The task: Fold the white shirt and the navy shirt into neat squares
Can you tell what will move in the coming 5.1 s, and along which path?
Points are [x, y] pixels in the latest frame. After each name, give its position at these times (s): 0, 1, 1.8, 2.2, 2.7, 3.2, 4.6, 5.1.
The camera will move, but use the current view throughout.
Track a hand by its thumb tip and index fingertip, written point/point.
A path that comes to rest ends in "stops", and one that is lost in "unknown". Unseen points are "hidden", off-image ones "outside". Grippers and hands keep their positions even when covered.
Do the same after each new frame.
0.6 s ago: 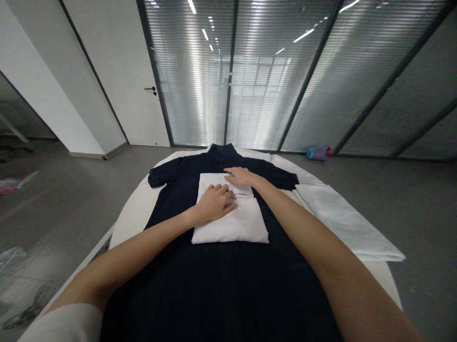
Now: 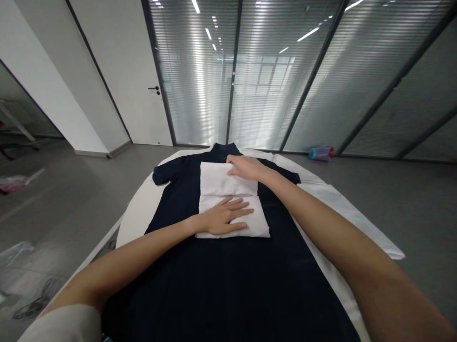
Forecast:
folded white shirt: [231, 199] [229, 212] [233, 217] [233, 217] [232, 206] [338, 193] [356, 208] [356, 208]
navy short-sleeved shirt: [230, 255] [230, 255] [230, 255] [230, 255] [230, 255] [230, 255] [230, 255] [222, 233]
left hand: [247, 227]/[255, 211] [234, 260]/[239, 232] [230, 240]/[234, 210] [234, 244]/[237, 207] [212, 214]/[227, 201] [285, 170]/[295, 163] [195, 198]/[194, 184] [195, 197]/[194, 184]
right hand: [229, 173]/[227, 166] [242, 214]/[238, 213] [237, 239]/[235, 208] [238, 247]/[235, 210] [248, 221]/[244, 204] [355, 184]/[362, 177] [249, 205]/[249, 194] [286, 174]/[285, 172]

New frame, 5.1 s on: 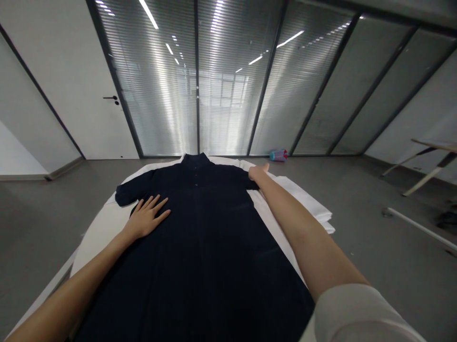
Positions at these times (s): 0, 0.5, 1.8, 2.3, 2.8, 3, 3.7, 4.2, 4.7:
navy short-sleeved shirt: [199, 243] [198, 238] [196, 240] [196, 240] [200, 239] [202, 237] [201, 237] [201, 227] [206, 220]
right hand: [251, 177]/[251, 175] [248, 167]/[251, 165] [244, 189]/[236, 186] [228, 194]/[222, 186] [228, 194]/[223, 187] [228, 194]/[223, 187] [225, 198]/[222, 187] stops

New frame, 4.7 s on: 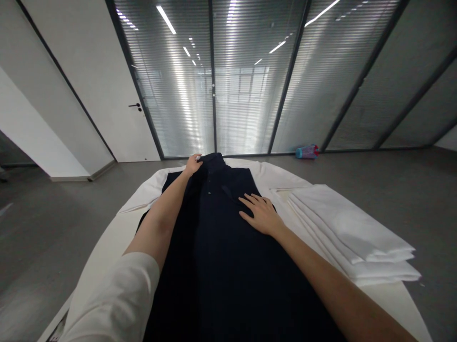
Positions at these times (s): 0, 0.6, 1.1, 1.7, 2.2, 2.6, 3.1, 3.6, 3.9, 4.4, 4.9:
left hand: [202, 163]/[202, 157] [220, 168]/[220, 159] [219, 169]/[215, 169] [222, 172]/[220, 165] [222, 172]/[213, 165] [222, 172]/[221, 165] [222, 172]/[217, 165] [222, 172]/[222, 168] [216, 168]/[210, 165] [220, 171]/[215, 164] [219, 177]/[220, 176]

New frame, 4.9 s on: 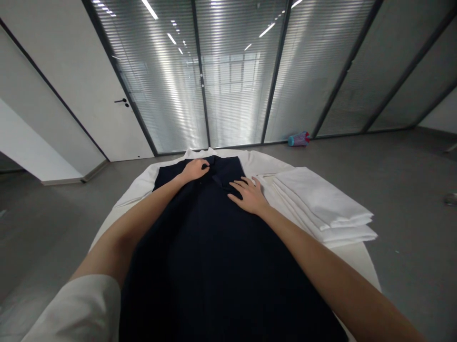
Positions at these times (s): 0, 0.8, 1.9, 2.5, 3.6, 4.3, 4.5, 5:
navy short-sleeved shirt: [209, 237] [204, 246] [177, 249] [180, 246] [175, 251] [198, 238] [206, 235] [206, 234]
left hand: [208, 168]/[210, 166] [299, 310]/[333, 313] outside outside [85, 252]/[103, 262] [178, 167]/[176, 164] [193, 169]/[193, 165] [199, 164]/[199, 169]
right hand: [230, 193]/[230, 183] [268, 162]/[263, 173] [216, 157]/[221, 155] [199, 170]/[204, 168] outside outside unknown

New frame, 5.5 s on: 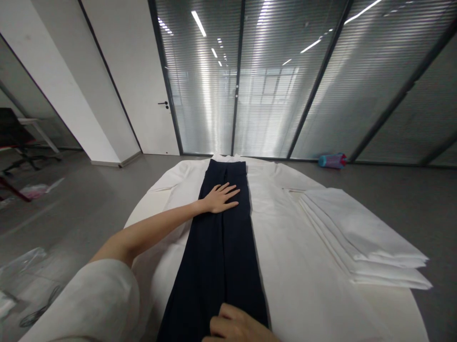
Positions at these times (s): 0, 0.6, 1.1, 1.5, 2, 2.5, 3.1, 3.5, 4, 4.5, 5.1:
navy short-sleeved shirt: [222, 237] [223, 242] [219, 248] [217, 257] [217, 260] [222, 219] [223, 219] [221, 221] [221, 219] [221, 214] [220, 229]
left hand: [237, 203]/[239, 190] [227, 258]/[240, 230] outside/[259, 314] outside outside [200, 205]/[199, 213] [186, 252]/[189, 220] [195, 243]/[199, 226] [209, 250]/[217, 226] [184, 259]/[197, 257] [212, 278]/[226, 241]
right hand: outside outside [241, 312]/[220, 281] [277, 332]/[242, 336] outside [249, 211]/[249, 218] [252, 251]/[254, 224] [247, 247]/[242, 227] [232, 268]/[231, 232] [261, 262]/[253, 263] [232, 298]/[226, 248]

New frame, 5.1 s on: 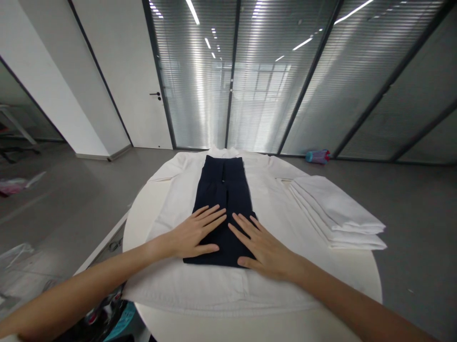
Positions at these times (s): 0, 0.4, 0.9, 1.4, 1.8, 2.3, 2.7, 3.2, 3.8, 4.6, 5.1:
navy short-sleeved shirt: [223, 209] [224, 209] [225, 211] [224, 216] [223, 217] [222, 224] [225, 224] [226, 222] [226, 213] [225, 219] [226, 221]
left hand: [218, 248]/[229, 219] [216, 251]/[225, 220] [215, 171]/[215, 165] [225, 166]/[223, 161] [211, 162]/[210, 158] [210, 164]/[215, 157] [211, 164]/[217, 156] [210, 162]/[216, 156] [208, 161]/[212, 158] [203, 194]/[211, 190] [220, 184]/[223, 180]
right hand: [235, 262]/[228, 225] [237, 252]/[235, 218] [239, 236]/[235, 213] [243, 242]/[238, 218] [244, 243]/[238, 220] [249, 166]/[245, 162] [237, 162]/[232, 155] [236, 164]/[235, 156] [244, 164]/[243, 158] [248, 198]/[239, 193] [235, 183]/[230, 179]

